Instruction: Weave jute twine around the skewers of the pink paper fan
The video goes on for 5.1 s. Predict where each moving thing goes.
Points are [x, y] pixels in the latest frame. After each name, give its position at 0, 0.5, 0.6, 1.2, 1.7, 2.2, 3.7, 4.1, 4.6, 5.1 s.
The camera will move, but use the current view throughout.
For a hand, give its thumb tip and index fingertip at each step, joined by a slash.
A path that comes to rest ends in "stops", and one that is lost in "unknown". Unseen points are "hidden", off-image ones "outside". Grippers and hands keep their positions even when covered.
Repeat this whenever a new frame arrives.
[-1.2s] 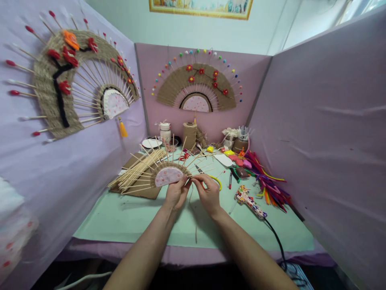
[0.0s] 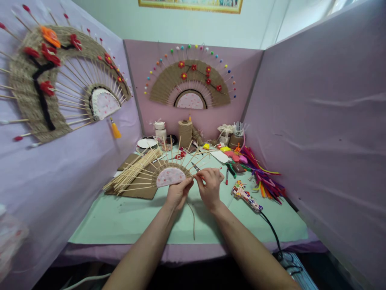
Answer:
pink paper fan with skewers: [171, 175] [171, 175] [175, 175] [180, 171] [178, 171] [179, 171] [180, 173] [180, 172] [177, 172] [176, 171]
floral hot glue gun: [245, 196] [245, 196] [245, 196] [245, 196] [247, 190] [219, 190] [219, 192] [219, 191] [226, 189] [244, 189]
left hand: [192, 178]/[189, 177] [190, 177]/[188, 174] [194, 179]/[191, 176] [184, 172]/[190, 173] [182, 171]/[187, 171] [184, 172]/[190, 171] [187, 174]/[193, 176] [187, 174]/[192, 176] [183, 172]/[189, 173] [181, 172]/[184, 172]
right hand: [196, 176]/[197, 176] [198, 179]/[200, 178] [200, 176]/[200, 175] [228, 184]/[228, 178] [241, 195]/[241, 189] [218, 202]/[213, 205] [216, 199]/[209, 199] [217, 200]/[209, 201] [222, 195]/[220, 193] [238, 188]/[244, 180]

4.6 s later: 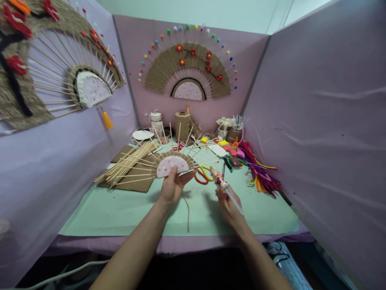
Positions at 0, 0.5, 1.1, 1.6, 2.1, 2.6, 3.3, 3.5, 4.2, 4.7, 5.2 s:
pink paper fan with skewers: [172, 164] [171, 164] [171, 164] [173, 165] [175, 165] [176, 168] [176, 165] [176, 164] [174, 165] [175, 166] [181, 167]
floral hot glue gun: [221, 183] [239, 183] [240, 191] stops
right hand: [218, 188]/[215, 187] [234, 182]/[240, 173] [198, 174]/[195, 172] [203, 169]/[200, 169] [200, 169]/[200, 171] [204, 168]/[202, 167] [202, 167]/[200, 164] [200, 169]/[199, 169] [202, 171]/[200, 170] [199, 174]/[195, 168] [207, 168]/[212, 156]

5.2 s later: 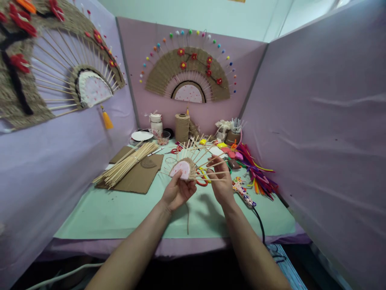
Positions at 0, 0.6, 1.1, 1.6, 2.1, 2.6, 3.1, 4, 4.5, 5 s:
pink paper fan with skewers: [182, 168] [183, 152] [170, 147] [180, 161] [179, 177] [182, 185] [178, 180] [178, 183] [182, 186] [187, 191]
floral hot glue gun: [242, 193] [242, 193] [242, 193] [242, 193] [242, 193] [242, 193] [242, 193] [263, 172] [200, 174] [201, 172]
left hand: [183, 170]/[190, 172] [166, 161]/[177, 172] [165, 146]/[160, 136] [179, 153]/[169, 139] [175, 168]/[169, 159] [176, 170]/[166, 168] [166, 161]/[161, 163] [169, 167]/[163, 169] [175, 169]/[171, 172] [181, 172]/[175, 175]
right hand: [208, 170]/[212, 158] [184, 144]/[188, 141] [179, 132]/[181, 120] [178, 142]/[173, 142] [179, 159]/[178, 161] [184, 163]/[184, 166] [245, 173]/[247, 170] [260, 177]/[256, 177] [197, 180]/[196, 188] [199, 177]/[199, 190]

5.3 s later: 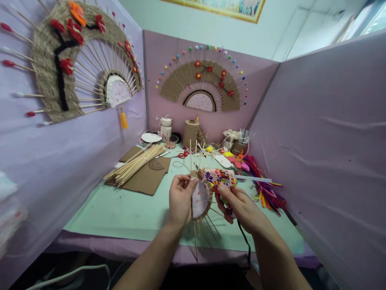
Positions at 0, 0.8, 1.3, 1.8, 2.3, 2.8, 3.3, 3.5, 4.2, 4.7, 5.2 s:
pink paper fan with skewers: [200, 198] [203, 199] [204, 199] [203, 199] [202, 198] [195, 192] [199, 198] [199, 198] [199, 201] [203, 204] [204, 199]
floral hot glue gun: [220, 180] [222, 179] [221, 179] [221, 179] [222, 181] [253, 193] [263, 203] [271, 211] stops
left hand: [196, 179]/[188, 180] [199, 180]/[191, 181] [199, 180]/[191, 180] [199, 180]/[191, 181] [197, 179]/[189, 180] [190, 174]/[184, 177] [195, 179]/[190, 182] [196, 179]/[190, 182] [197, 180]/[191, 182] [201, 184]/[194, 184] [201, 179]/[192, 180]
right hand: [218, 185]/[218, 201] [219, 186]/[217, 202] [219, 186]/[217, 199] [218, 186]/[218, 200] [216, 189]/[220, 203] [254, 199]/[255, 199] [226, 177]/[223, 172] [200, 173]/[199, 170] [201, 174]/[201, 176] [207, 174]/[206, 174] [214, 179]/[208, 173]

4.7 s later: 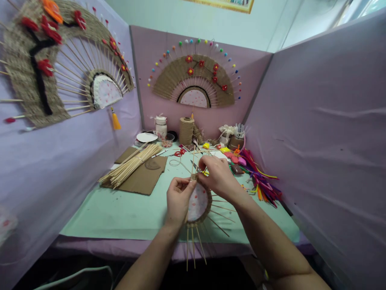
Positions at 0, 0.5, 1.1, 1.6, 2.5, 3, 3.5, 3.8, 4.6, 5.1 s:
pink paper fan with skewers: [198, 201] [198, 196] [201, 199] [208, 182] [179, 173] [181, 179] [185, 171] [187, 166] stops
left hand: [195, 182]/[188, 182] [194, 177]/[186, 178] [197, 180]/[189, 180] [206, 165]/[194, 165] [171, 158]/[171, 161] unknown
right hand: [201, 172]/[200, 171] [207, 176]/[201, 171] [207, 177]/[198, 170] [232, 167]/[230, 156] [226, 157]/[226, 155] [197, 173]/[198, 171] [199, 169]/[202, 172] [203, 166]/[203, 168] [204, 167]/[205, 165] [206, 168]/[212, 162]

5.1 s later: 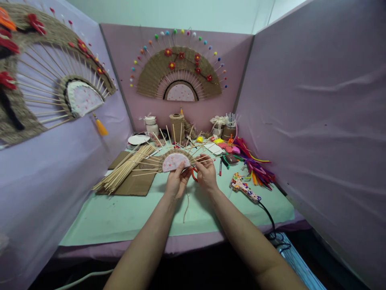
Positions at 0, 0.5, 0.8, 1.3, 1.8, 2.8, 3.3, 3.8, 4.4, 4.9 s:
right hand: [196, 162]/[202, 156] [196, 162]/[203, 154] [195, 164]/[203, 154] [196, 164]/[205, 155] [197, 163]/[205, 155] [201, 163]/[204, 154] [199, 164]/[203, 154] [198, 165]/[202, 154] [189, 165]/[191, 161] [193, 163]/[196, 158]

